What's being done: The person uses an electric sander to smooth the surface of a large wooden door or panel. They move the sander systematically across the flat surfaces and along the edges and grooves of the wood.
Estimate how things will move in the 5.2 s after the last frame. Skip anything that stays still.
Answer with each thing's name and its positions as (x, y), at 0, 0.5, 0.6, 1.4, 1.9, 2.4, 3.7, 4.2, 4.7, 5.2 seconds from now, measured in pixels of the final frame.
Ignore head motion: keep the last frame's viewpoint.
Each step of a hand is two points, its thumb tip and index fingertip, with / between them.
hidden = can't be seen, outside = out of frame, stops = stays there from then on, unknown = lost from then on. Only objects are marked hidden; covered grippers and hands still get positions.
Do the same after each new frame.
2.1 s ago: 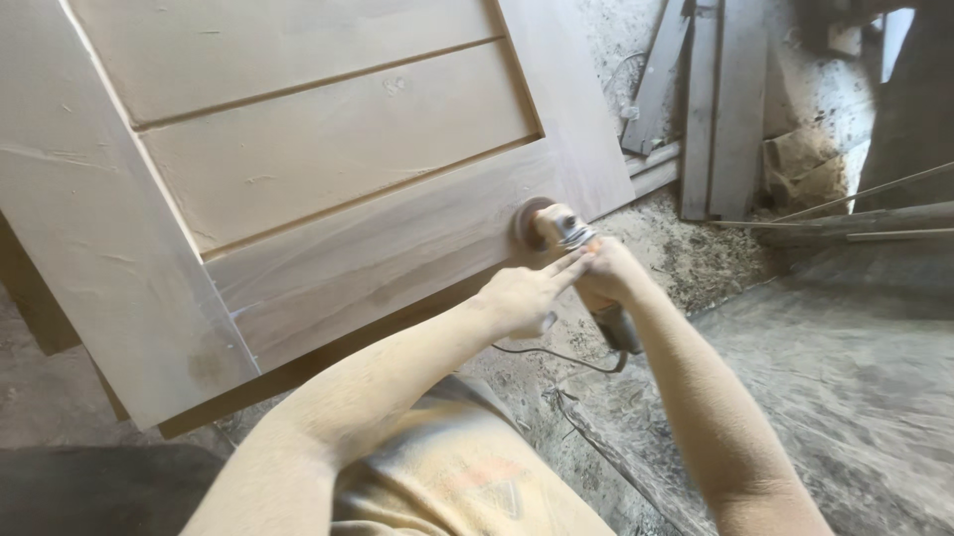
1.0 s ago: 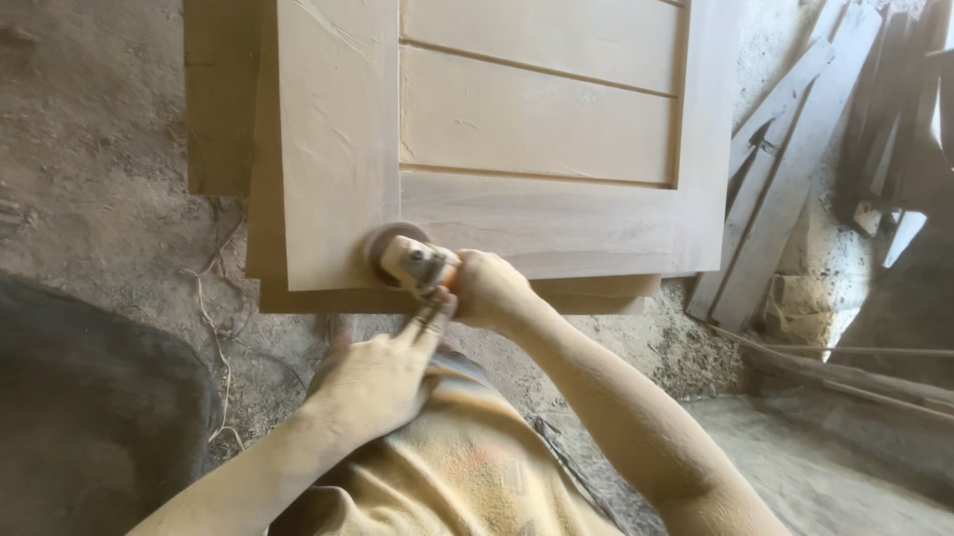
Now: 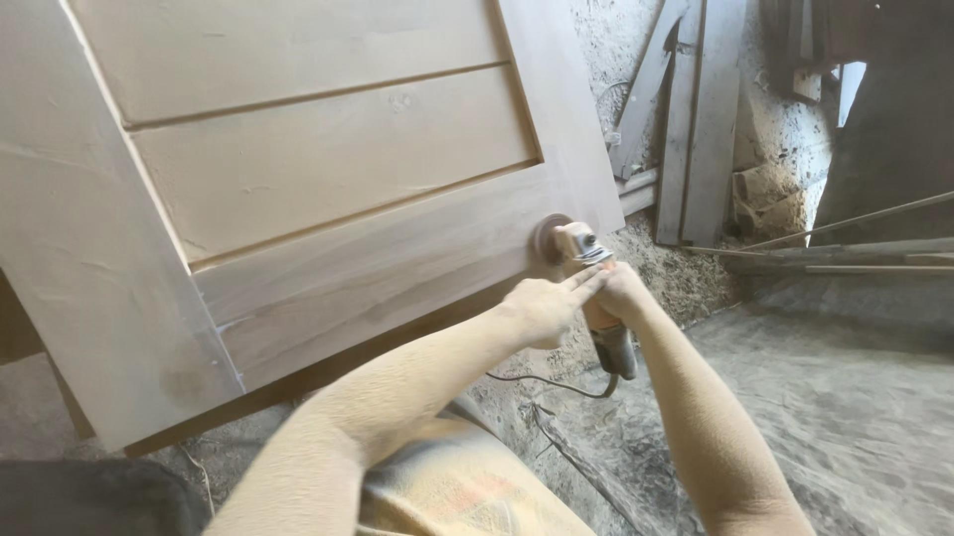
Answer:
orange and black electric sander: (601, 275) (482, 282) (428, 304) (372, 329) (579, 259) (563, 238) (533, 259) (580, 243) (534, 256) (552, 247)
left hand: (543, 320)/(605, 268) (439, 367)/(470, 293) (388, 408)/(408, 326) (337, 440)/(344, 349) (530, 315)/(575, 257) (528, 297)/(557, 232) (482, 329)/(525, 267) (352, 285)/(346, 240) (155, 298)/(90, 270) (166, 294)/(96, 264)
right hand: (589, 278)/(585, 282) (475, 303)/(484, 292) (423, 335)/(431, 317) (367, 349)/(381, 331) (559, 259)/(560, 257) (541, 245)/(546, 240) (509, 276)/(516, 267) (563, 256)/(573, 240) (510, 280)/(519, 264) (533, 278)/(538, 257)

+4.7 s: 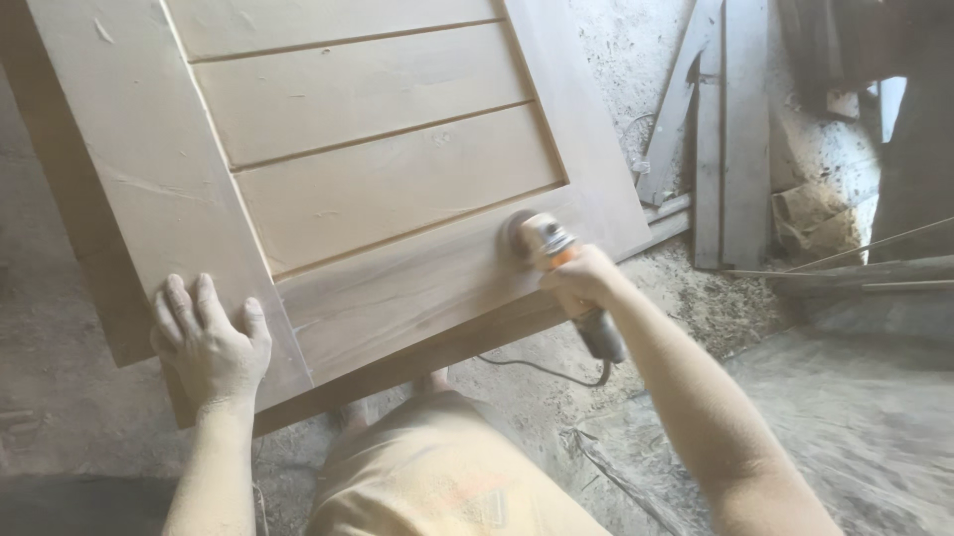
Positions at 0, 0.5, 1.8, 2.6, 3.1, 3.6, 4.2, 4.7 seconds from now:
orange and black electric sander: (566, 265) (583, 258) (362, 308) (614, 230) (361, 294) (423, 275) (624, 235) (454, 305)
left hand: (250, 307)/(204, 285) (258, 304)/(209, 279) (199, 323)/(183, 295) (249, 308)/(209, 278) (179, 336)/(151, 298) (220, 317)/(186, 289) (283, 310)/(234, 271) (169, 310)/(166, 279)
right hand: (545, 287)/(553, 274) (567, 287)/(571, 269) (361, 335)/(373, 321) (582, 240)/(593, 226) (352, 334)/(367, 303) (407, 311)/(420, 287) (601, 244)/(602, 218) (440, 338)/(448, 311)

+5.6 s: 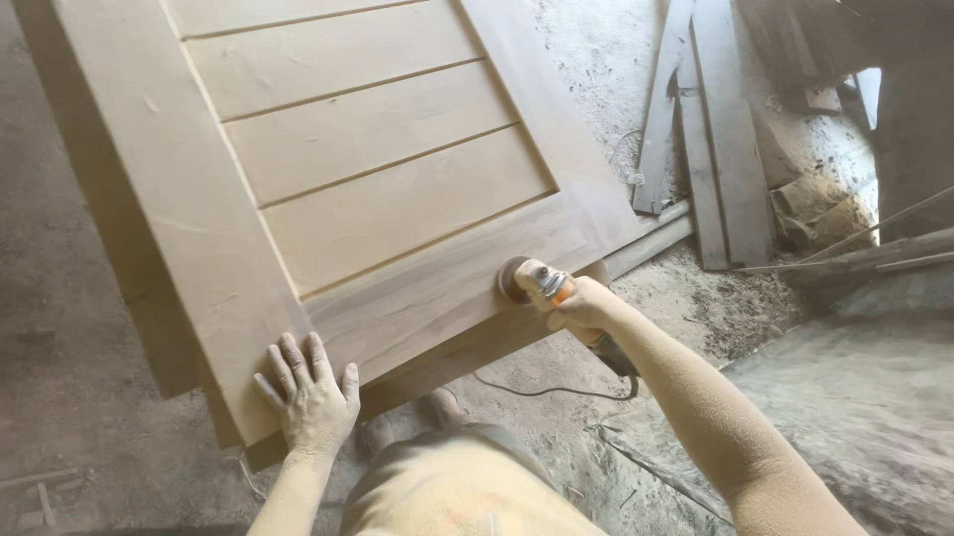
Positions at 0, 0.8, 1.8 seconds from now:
orange and black electric sander: (565, 296) (555, 272) (378, 362)
left hand: (353, 365)/(311, 331) (434, 379)/(413, 338) outside
right hand: (553, 323)/(555, 302) (557, 297)/(556, 277) (375, 397)/(385, 366)

